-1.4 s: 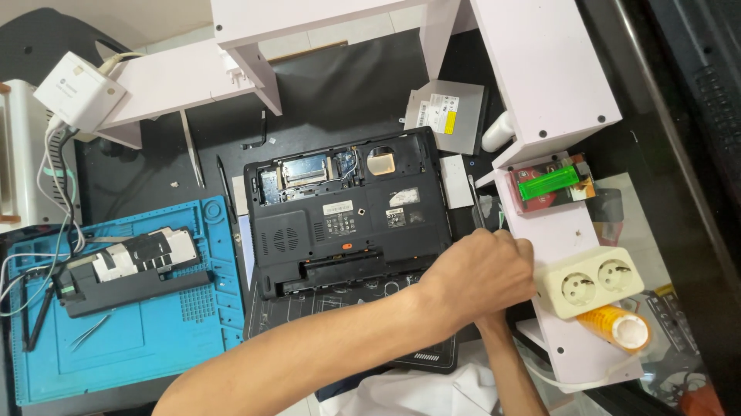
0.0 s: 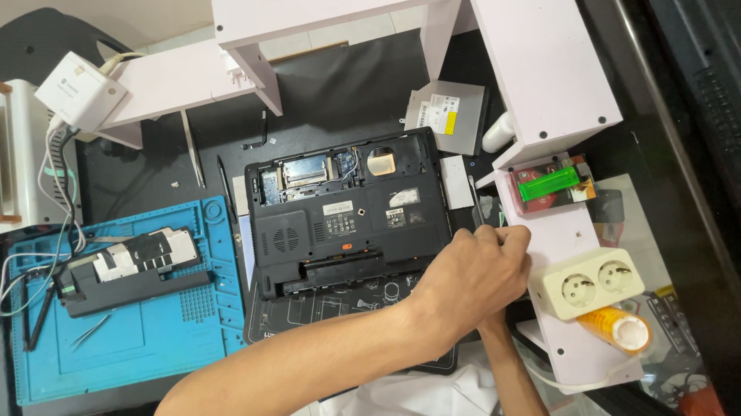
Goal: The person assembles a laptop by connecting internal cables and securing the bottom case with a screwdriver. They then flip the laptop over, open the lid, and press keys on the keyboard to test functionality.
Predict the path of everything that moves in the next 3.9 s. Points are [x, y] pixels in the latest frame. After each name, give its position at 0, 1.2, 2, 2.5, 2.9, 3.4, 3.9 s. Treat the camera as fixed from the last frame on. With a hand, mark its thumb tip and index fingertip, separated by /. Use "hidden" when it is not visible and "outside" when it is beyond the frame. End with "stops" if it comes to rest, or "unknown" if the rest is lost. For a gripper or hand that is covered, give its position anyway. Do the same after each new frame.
black-handled screwdriver: hidden [391, 253] [217, 293] [191, 292] [204, 281] [235, 249] [208, 268]
left hand: [480, 272]/[483, 256] [376, 254]/[360, 249] [201, 309]/[214, 313] [179, 314]/[195, 317] [191, 306]/[210, 310] [230, 275]/[240, 280] [212, 290]/[220, 293]
right hand: [455, 266]/[479, 242] [445, 257]/[444, 250] [251, 242]/[236, 236] [229, 251]/[219, 249] [267, 213]/[253, 199] [345, 240]/[349, 180] [338, 271]/[323, 201]

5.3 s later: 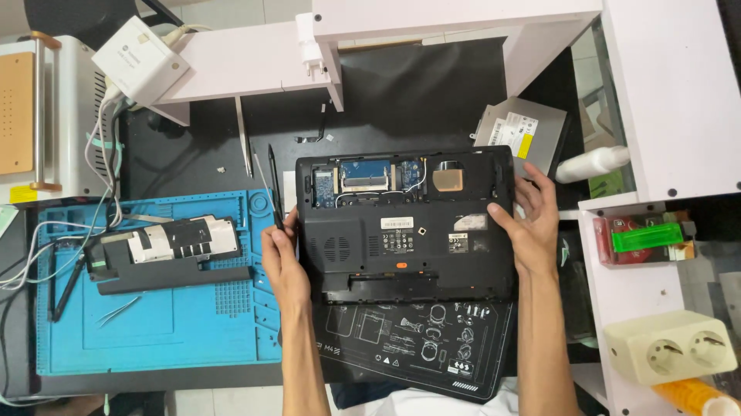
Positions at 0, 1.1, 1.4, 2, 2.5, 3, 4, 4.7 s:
black-handled screwdriver: [274, 211] [246, 229] [259, 222] [266, 211] [247, 159] [263, 159] [282, 161] [277, 156]
left hand: [276, 233]/[291, 238] [251, 249]/[269, 252] [257, 239]/[275, 245] [261, 229]/[279, 237] [230, 158]/[220, 163] [250, 163]/[247, 166] [276, 153]/[258, 153] [277, 135]/[259, 145]
right hand: [488, 213]/[526, 167] [503, 211]/[527, 172] [491, 207]/[515, 166] [479, 201]/[509, 164] [467, 204]/[509, 166] [409, 283]/[415, 198] stops

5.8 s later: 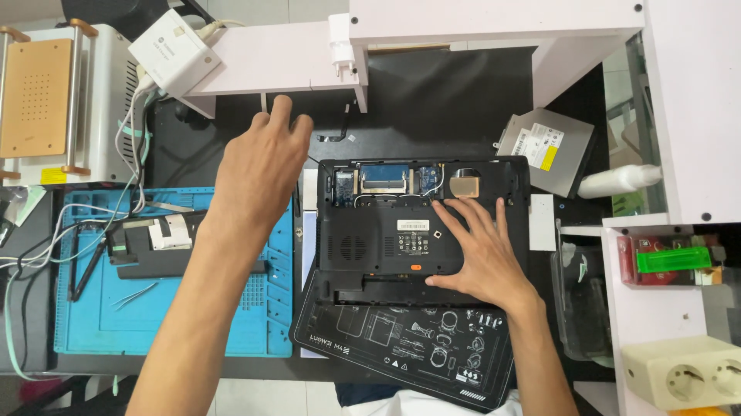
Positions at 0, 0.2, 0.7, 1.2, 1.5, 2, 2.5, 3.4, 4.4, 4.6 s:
black-handled screwdriver: [310, 158] [309, 157] [304, 157] [285, 155] [271, 210] [210, 237] [224, 200] hidden hidden hidden
left hand: [303, 151]/[288, 145] [297, 152]/[286, 142] [295, 152]/[280, 150] [274, 151]/[256, 154] [251, 212]/[238, 212] [186, 235]/[182, 236] [199, 203]/[183, 208] [537, 132]/[541, 126] [578, 138]/[572, 140] [582, 140]/[576, 142]
right hand: [430, 288]/[436, 201] [430, 289]/[436, 202] [430, 289]/[437, 202] [426, 283]/[438, 203] [346, 238]/[348, 201] [280, 236]/[278, 231] [306, 231]/[305, 203] [442, 280]/[453, 200] [441, 280]/[452, 212] [440, 279]/[451, 215]

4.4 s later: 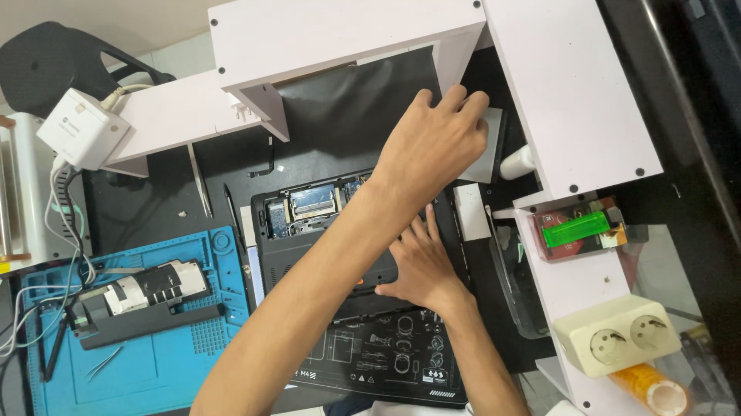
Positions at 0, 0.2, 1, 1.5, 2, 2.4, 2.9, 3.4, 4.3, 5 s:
black-handled screwdriver: hidden hidden hidden hidden hidden hidden hidden [374, 159] [182, 288] [201, 318]
left hand: [457, 136]/[451, 140] [461, 138]/[455, 141] [448, 132]/[448, 134] [453, 125]/[450, 129] [452, 129]/[454, 135] [450, 127]/[453, 125] [441, 135]/[440, 132] [364, 151]/[350, 149] [151, 309]/[162, 309] [182, 347]/[214, 354]
right hand: [380, 293]/[378, 224] [380, 292]/[378, 227] [379, 291]/[381, 228] [379, 293]/[379, 225] [379, 293]/[372, 230] [377, 294]/[373, 228] [374, 294]/[370, 224] [397, 237]/[401, 215] [277, 264]/[276, 256] [344, 251]/[347, 219]

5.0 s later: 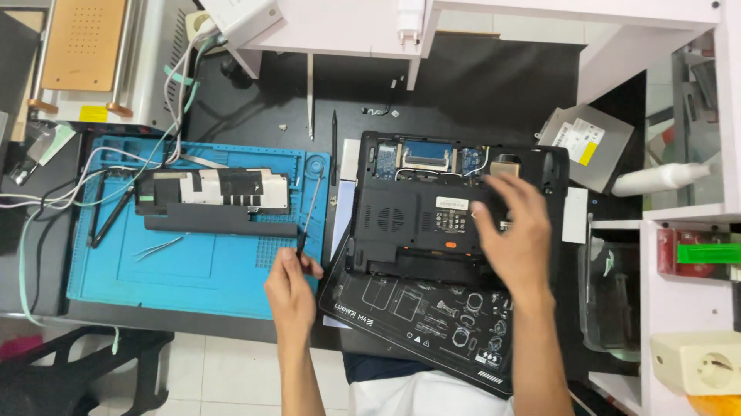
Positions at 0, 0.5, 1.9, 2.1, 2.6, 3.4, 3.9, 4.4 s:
black-handled screwdriver: [306, 229] [362, 219] [421, 174] [417, 159] [422, 147] [420, 141] [415, 146] [414, 145]
left hand: [285, 250]/[306, 267] [343, 237]/[353, 221] [417, 201]/[403, 198] [412, 187]/[398, 184] [420, 172]/[399, 173] [419, 166]/[397, 171] [414, 171]/[394, 175] [411, 172]/[395, 175]
right hand: [476, 209]/[491, 179] [541, 257]/[565, 235] [473, 207]/[493, 186] [468, 207]/[490, 184] [442, 267]/[459, 180] [461, 265]/[478, 175] [541, 184]/[588, 154] [552, 188]/[581, 178]

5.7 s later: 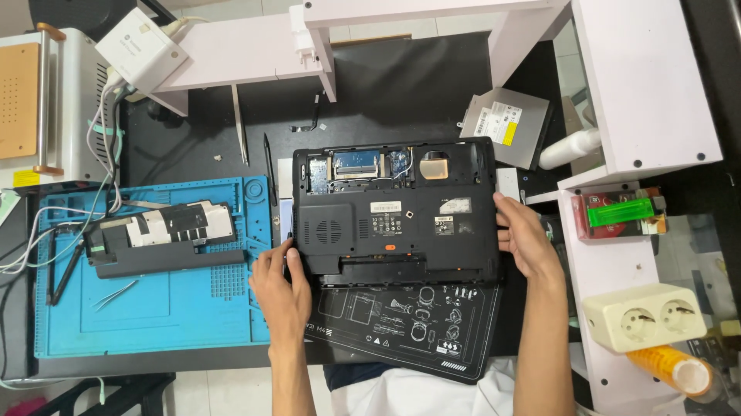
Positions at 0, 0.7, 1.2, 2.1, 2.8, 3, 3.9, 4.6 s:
left hand: [294, 251]/[292, 241] [290, 254]/[291, 238] [291, 255]/[291, 237] [292, 256]/[288, 240] [300, 252]/[290, 237] [314, 236]/[297, 222] [445, 170]/[414, 133] [422, 154]/[410, 132]
right hand: [499, 195]/[483, 206] [508, 192]/[474, 200] [494, 192]/[472, 195] [505, 185]/[470, 191] [516, 198]/[481, 180] [510, 201]/[486, 183] [510, 198]/[487, 182] [515, 183]/[483, 183]

